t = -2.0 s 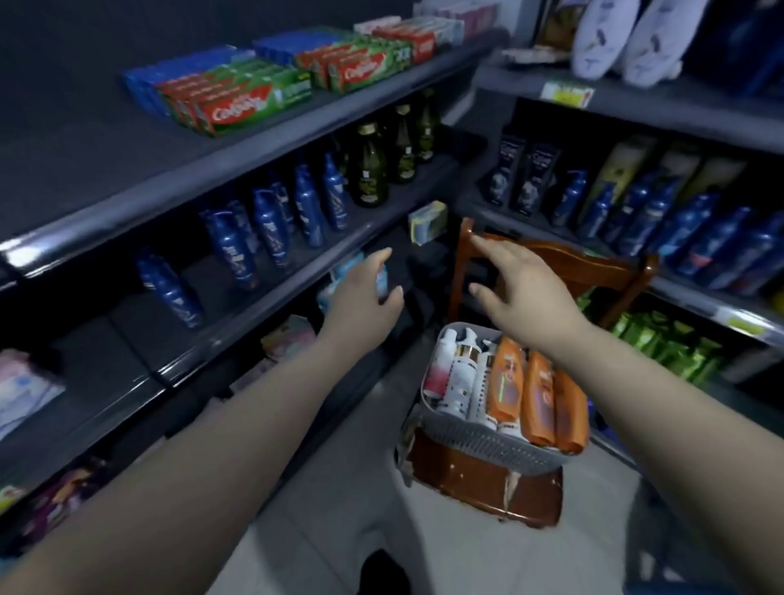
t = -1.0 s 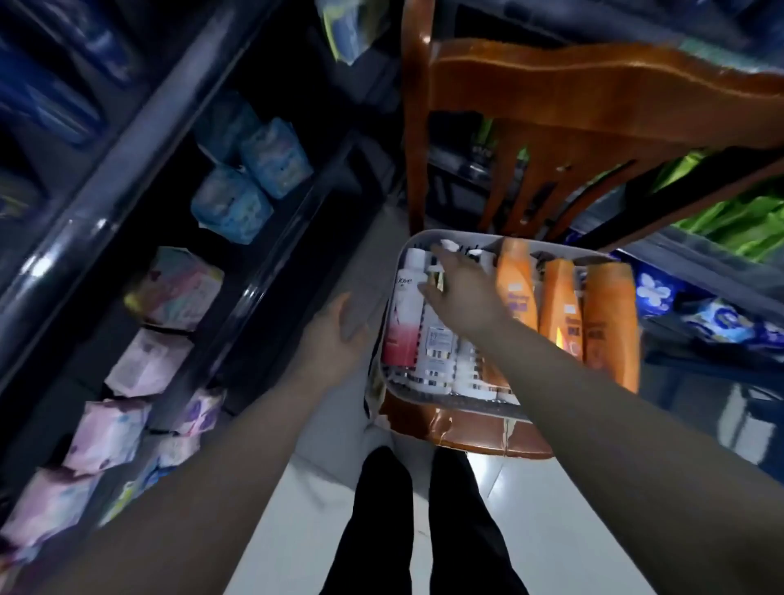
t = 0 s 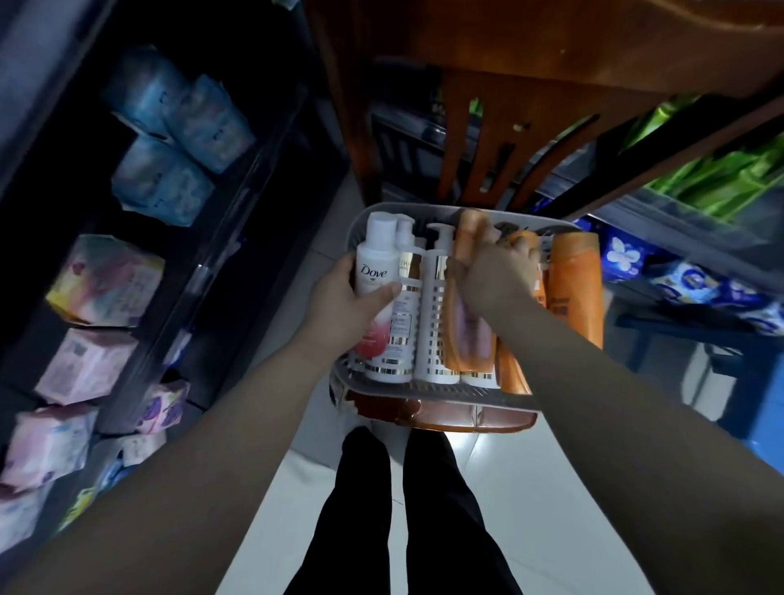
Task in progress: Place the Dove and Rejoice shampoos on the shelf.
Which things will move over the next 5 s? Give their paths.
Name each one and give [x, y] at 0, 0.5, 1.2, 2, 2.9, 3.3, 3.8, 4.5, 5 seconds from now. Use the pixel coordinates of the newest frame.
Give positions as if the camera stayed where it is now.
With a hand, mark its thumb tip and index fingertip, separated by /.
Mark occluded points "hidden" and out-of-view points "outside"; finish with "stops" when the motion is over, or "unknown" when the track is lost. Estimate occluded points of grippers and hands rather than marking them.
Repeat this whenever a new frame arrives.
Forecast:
white and pink Dove bottle: [376, 285] [324, 301] hidden hidden hidden hidden hidden hidden hidden
orange Rejoice bottle: [469, 294] [453, 302] hidden hidden hidden hidden hidden hidden hidden
left hand: [398, 285]/[382, 261] [345, 299]/[321, 270] unknown
right hand: [453, 257]/[492, 219] [415, 275]/[447, 238] unknown

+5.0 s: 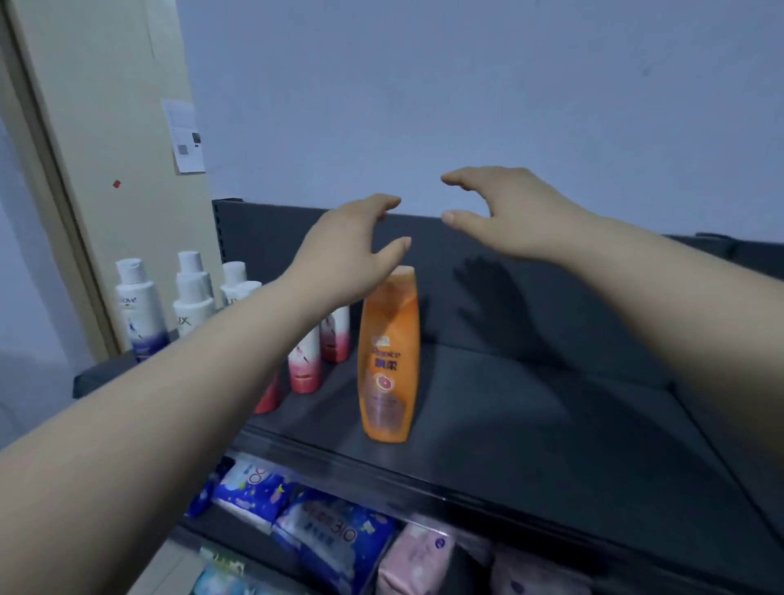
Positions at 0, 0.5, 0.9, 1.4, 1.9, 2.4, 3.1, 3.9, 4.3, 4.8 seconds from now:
left hand: [406, 236]/[394, 192] [533, 363]/[533, 295] outside unknown
right hand: [446, 211]/[443, 171] [622, 370]/[638, 290] outside unknown

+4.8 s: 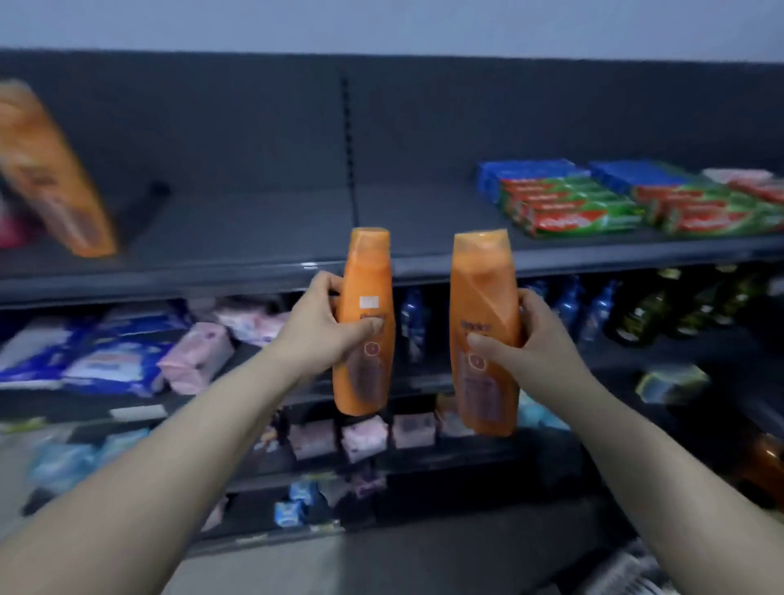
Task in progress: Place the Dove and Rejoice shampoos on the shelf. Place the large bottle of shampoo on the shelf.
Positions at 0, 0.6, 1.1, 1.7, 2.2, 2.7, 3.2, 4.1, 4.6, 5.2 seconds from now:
orange Rejoice bottle: [365, 321] [70, 252] [12, 220] [90, 170] [182, 134] [165, 147] [140, 130] stops
orange Rejoice bottle: [485, 332] [192, 183] [143, 165] [116, 158] stops
left hand: [379, 323]/[351, 299] [92, 246]/[47, 225] [29, 215]/outside [102, 176]/[76, 163] [126, 185]/[111, 177] [116, 201]/[99, 190] [178, 231]/[153, 188] [674, 429]/[662, 378] [744, 587]/[730, 535] outside/[657, 583]
right hand: [469, 337]/[488, 300] [178, 195]/[193, 160] [127, 168]/[140, 141] [77, 112]/[76, 93] [166, 122]/[177, 91] [158, 148]/[176, 110] [222, 209]/[233, 166] [762, 492]/outside outside outside

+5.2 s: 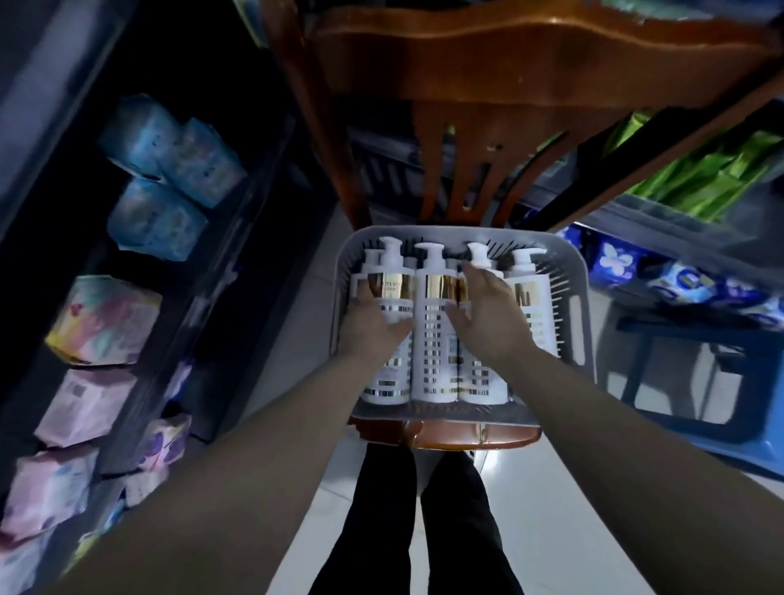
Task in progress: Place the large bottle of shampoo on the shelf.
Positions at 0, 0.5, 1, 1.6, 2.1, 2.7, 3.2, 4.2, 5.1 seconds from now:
large white and gold pump bottle: [390, 325] [375, 320] [348, 319] [308, 339] hidden hidden hidden hidden hidden
large white and gold pump bottle: [435, 328] [434, 332] [425, 334] [430, 309] hidden hidden hidden hidden hidden
left hand: [415, 319]/[375, 283] [401, 314]/[373, 274] [373, 312]/[336, 272] [336, 324]/[270, 275] unknown
right hand: [448, 302]/[466, 260] [412, 279]/[444, 273] [388, 287]/[426, 294] [394, 268]/[420, 227] unknown

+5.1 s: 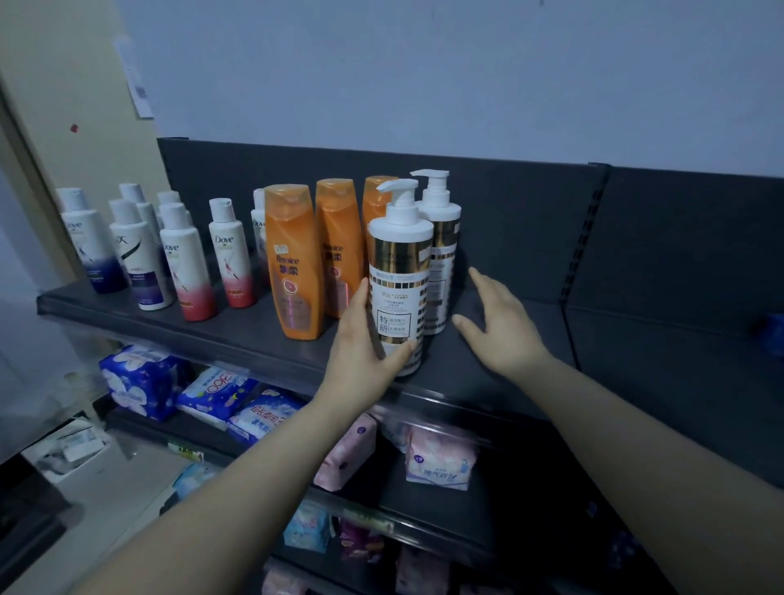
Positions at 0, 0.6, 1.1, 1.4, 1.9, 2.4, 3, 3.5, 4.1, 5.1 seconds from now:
large white and gold pump bottle: hidden hidden hidden hidden hidden hidden outside hidden outside [486, 312]
large white and gold pump bottle: hidden hidden hidden hidden hidden hidden hidden hidden outside [519, 253]
left hand: [417, 340]/[375, 272] [556, 506]/[549, 420] outside unknown
right hand: [456, 313]/[474, 266] [628, 518]/[670, 445] outside unknown

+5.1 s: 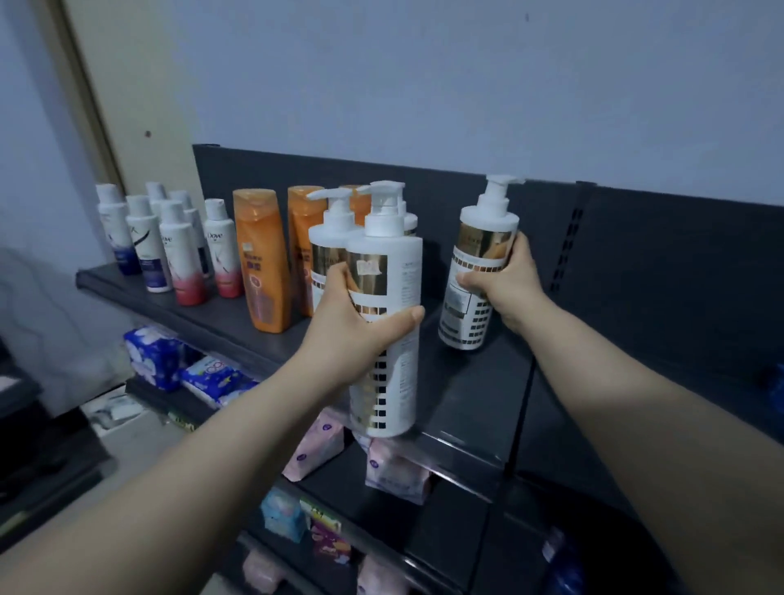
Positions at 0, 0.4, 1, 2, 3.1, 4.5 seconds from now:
large white and gold pump bottle: [383, 321] [400, 306] [426, 311] [420, 319] hidden hidden
large white and gold pump bottle: [478, 270] [439, 258] [440, 230] [440, 230] hidden hidden
left hand: [422, 313]/[370, 265] [434, 295]/[379, 254] [459, 304]/[400, 264] [429, 436]/[430, 364] unknown
right hand: [458, 280]/[489, 238] [423, 265]/[446, 228] [419, 269]/[415, 232] [491, 421]/[516, 363] unknown

